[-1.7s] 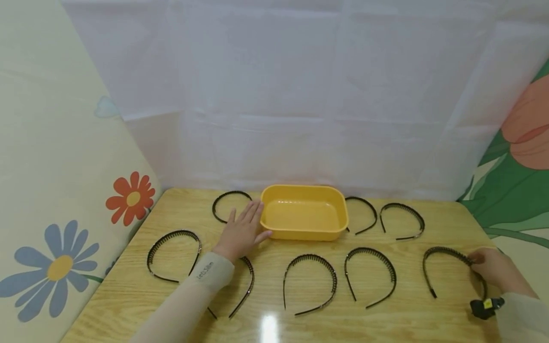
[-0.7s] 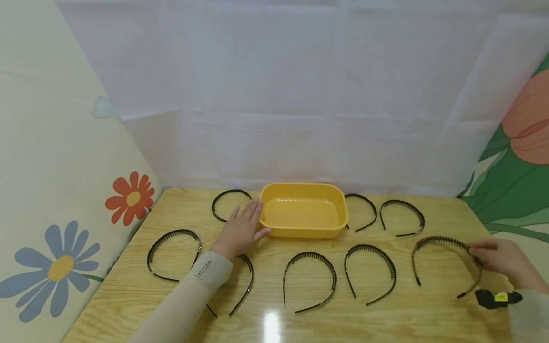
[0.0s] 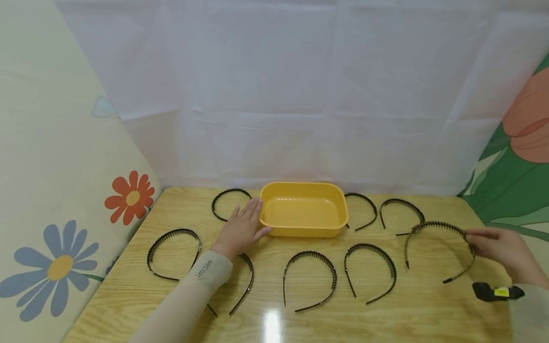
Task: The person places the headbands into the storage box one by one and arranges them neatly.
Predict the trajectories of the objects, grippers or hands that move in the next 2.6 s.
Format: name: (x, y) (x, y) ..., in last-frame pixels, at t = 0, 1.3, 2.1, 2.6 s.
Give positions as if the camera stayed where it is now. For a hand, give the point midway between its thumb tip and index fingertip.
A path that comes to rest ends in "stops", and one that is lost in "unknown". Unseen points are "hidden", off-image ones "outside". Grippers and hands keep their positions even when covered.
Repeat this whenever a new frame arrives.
black toothed headband: (443, 227) (407, 196) (382, 186) (370, 182)
right hand: (447, 231) (405, 209) (382, 200) (372, 197)

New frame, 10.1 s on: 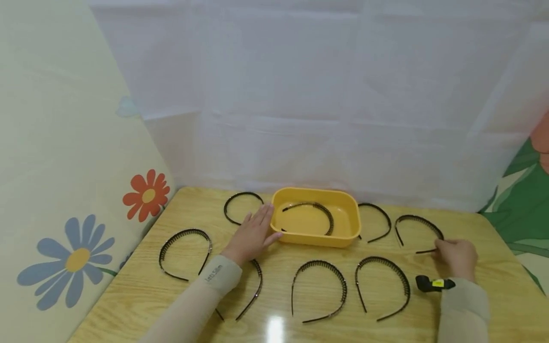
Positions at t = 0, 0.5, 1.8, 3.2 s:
black toothed headband: (420, 219) (417, 218) (417, 201) hidden
right hand: (419, 240) (413, 239) (416, 224) unknown

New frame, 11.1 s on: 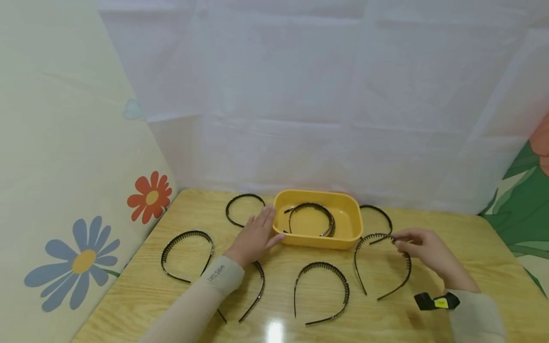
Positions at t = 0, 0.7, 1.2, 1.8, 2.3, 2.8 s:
black toothed headband: (383, 237) (374, 220) (361, 209) (346, 199) (336, 198) hidden
right hand: (372, 238) (369, 222) (360, 215) (347, 211) (336, 209) unknown

